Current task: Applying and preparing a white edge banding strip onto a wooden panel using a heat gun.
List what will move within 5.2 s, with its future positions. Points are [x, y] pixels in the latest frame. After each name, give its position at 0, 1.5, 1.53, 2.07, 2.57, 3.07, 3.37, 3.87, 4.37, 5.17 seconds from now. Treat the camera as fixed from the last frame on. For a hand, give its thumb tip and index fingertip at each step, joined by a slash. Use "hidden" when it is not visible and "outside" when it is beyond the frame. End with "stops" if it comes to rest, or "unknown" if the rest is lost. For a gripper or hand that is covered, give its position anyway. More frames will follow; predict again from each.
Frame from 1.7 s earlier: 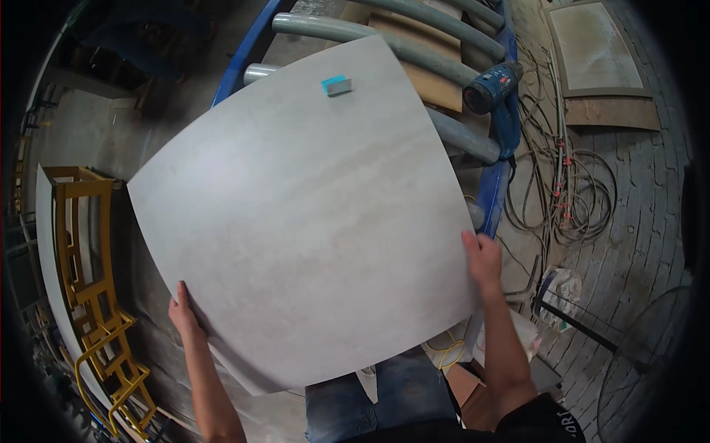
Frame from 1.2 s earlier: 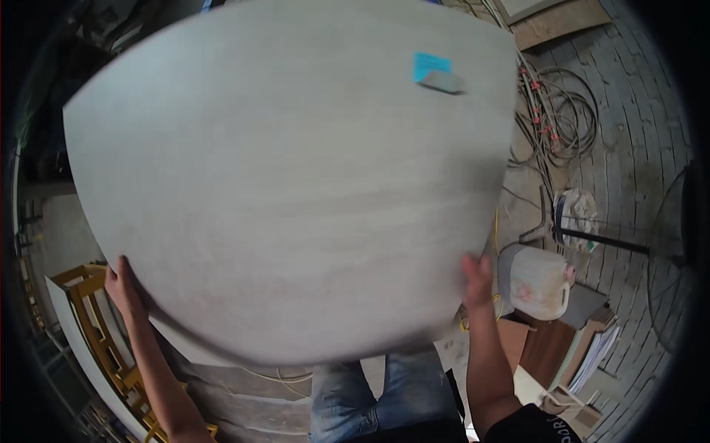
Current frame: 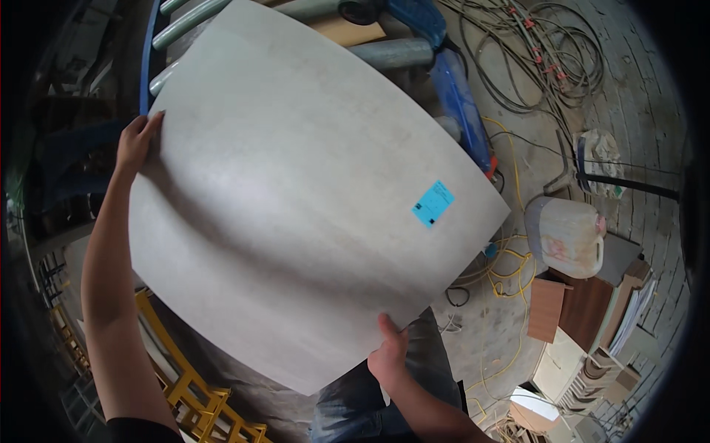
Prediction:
large light grey panel with blue label: [297, 194] [266, 166] [265, 168] [266, 172] [273, 182] [249, 177] stops
blue heat gun: [388, 11] [388, 11] [388, 11] [388, 11] outside [500, 232] [428, 342] [390, 353] [341, 375] [282, 335]
left hand: [160, 114]/[153, 130] [194, 307]/[198, 306] [202, 314]/[208, 314] [210, 311]/[212, 307] [208, 317]/[205, 315] [335, 292]/[339, 276] [412, 317]/[407, 309] [361, 342]/[363, 329] [298, 379]/[305, 365] [241, 355]/[247, 339]
right hand: [379, 318]/[385, 304] [329, 280]/[318, 272] [324, 280]/[314, 276] [354, 124]/[361, 111] [374, 10]/outside [533, 217]/[516, 206] [468, 349]/[455, 329] [428, 366]/[408, 348] [355, 391]/[333, 375] [290, 361]/[278, 347]

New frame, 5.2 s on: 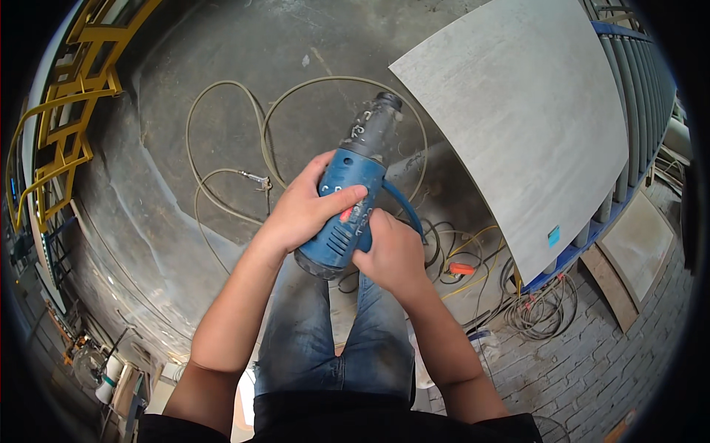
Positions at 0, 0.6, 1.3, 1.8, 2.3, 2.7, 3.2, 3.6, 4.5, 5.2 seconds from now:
blue heat gun: [348, 194] [338, 182] [337, 178] [335, 175] [334, 175] [337, 179] [343, 190] [349, 195] [331, 169] [336, 174]
left hand: [362, 190]/[345, 159] [350, 177]/[331, 148] [353, 168]/[334, 142] [351, 166]/[334, 141] unknown
right hand: [353, 247]/[367, 221] [343, 237]/[358, 215] [343, 231]/[360, 211] [339, 228]/[357, 210] [339, 227]/[356, 211] [342, 231]/[358, 215] [348, 243]/[362, 226] [351, 249]/[367, 231] [342, 227]/[354, 208] [344, 233]/[358, 214]

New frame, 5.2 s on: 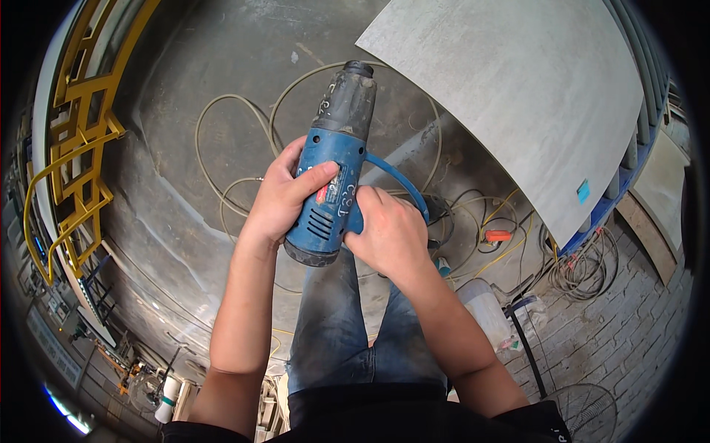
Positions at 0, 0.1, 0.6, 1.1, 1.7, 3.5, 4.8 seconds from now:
blue heat gun: [332, 172] [337, 176] [358, 188] [377, 199] [390, 209] [406, 220] [442, 241]
left hand: [336, 164]/[324, 141] [340, 170]/[327, 145] [371, 185]/[351, 154] [391, 201]/[369, 166] [410, 213]/[386, 176] unknown
right hand: [355, 228]/[364, 208] [358, 232]/[367, 211] [373, 243]/[385, 226] [383, 252]/[396, 233] [395, 260]/[408, 245] [409, 272]/[425, 257] [433, 284]/[446, 270]

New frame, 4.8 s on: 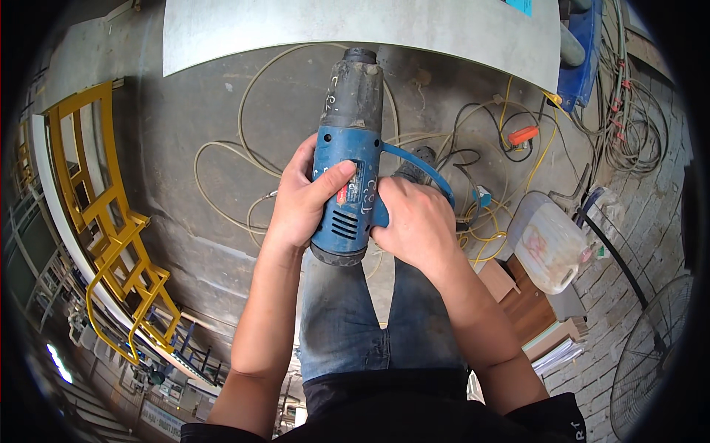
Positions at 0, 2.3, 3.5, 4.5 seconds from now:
blue heat gun: [348, 166] [429, 167] [480, 172] [500, 175]
right hand: [384, 220]/[387, 197] [449, 225]/[460, 204] [489, 226]/[502, 209] [496, 227]/[508, 209]

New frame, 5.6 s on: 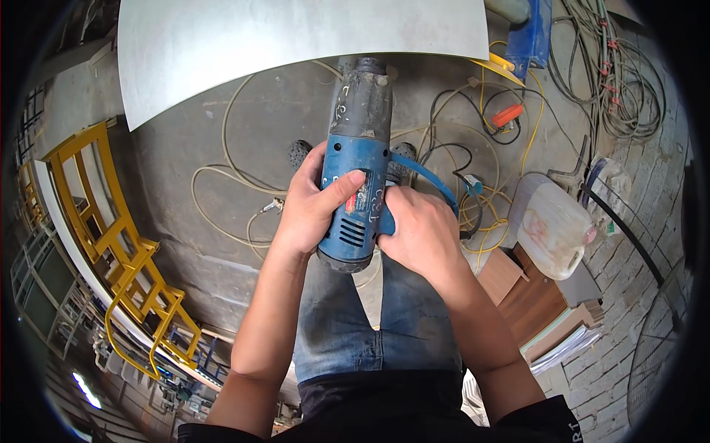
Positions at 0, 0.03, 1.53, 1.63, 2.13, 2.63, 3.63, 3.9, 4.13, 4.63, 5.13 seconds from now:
blue heat gun: [356, 173] [354, 173] [257, 185] [253, 185] [231, 187] [212, 188] [185, 189] [180, 189] [177, 191] [185, 192] [178, 195]
right hand: [389, 228]/[393, 205] [387, 228]/[391, 204] [303, 228]/[298, 205] [298, 227]/[293, 205] [275, 226]/[267, 204] [253, 222]/[245, 201] [219, 219]/[210, 201] [212, 218]/[203, 201] [210, 219]/[199, 202] [208, 221]/[198, 204] [211, 225]/[201, 207]

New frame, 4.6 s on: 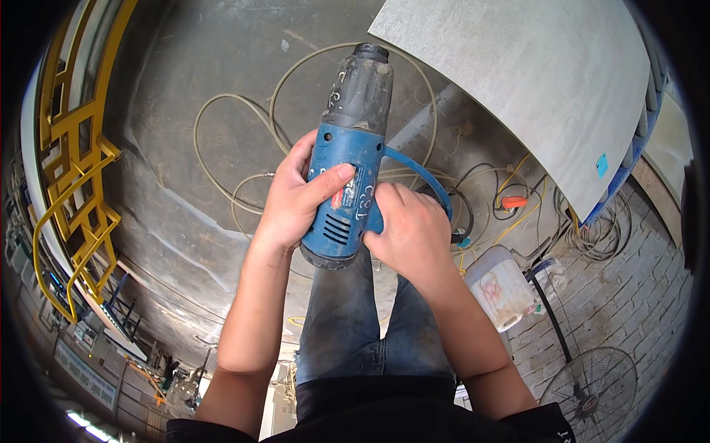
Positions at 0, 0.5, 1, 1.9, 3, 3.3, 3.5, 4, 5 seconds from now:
blue heat gun: [347, 165] [353, 171] [377, 219] [471, 251] [614, 129] [613, 126] [612, 124] stops
thin white edge banding strip: hidden hidden hidden hidden [411, 68] [411, 68] [404, 64] [398, 75] [433, 78]
right hand: [375, 225]/[382, 201] [375, 230]/[382, 207] [402, 270]/[412, 241] [455, 293]/[464, 265] [595, 137]/[598, 135] [594, 136]/[596, 136] [593, 137]/[597, 134] [592, 134]/[598, 130] [591, 132]/[596, 128]

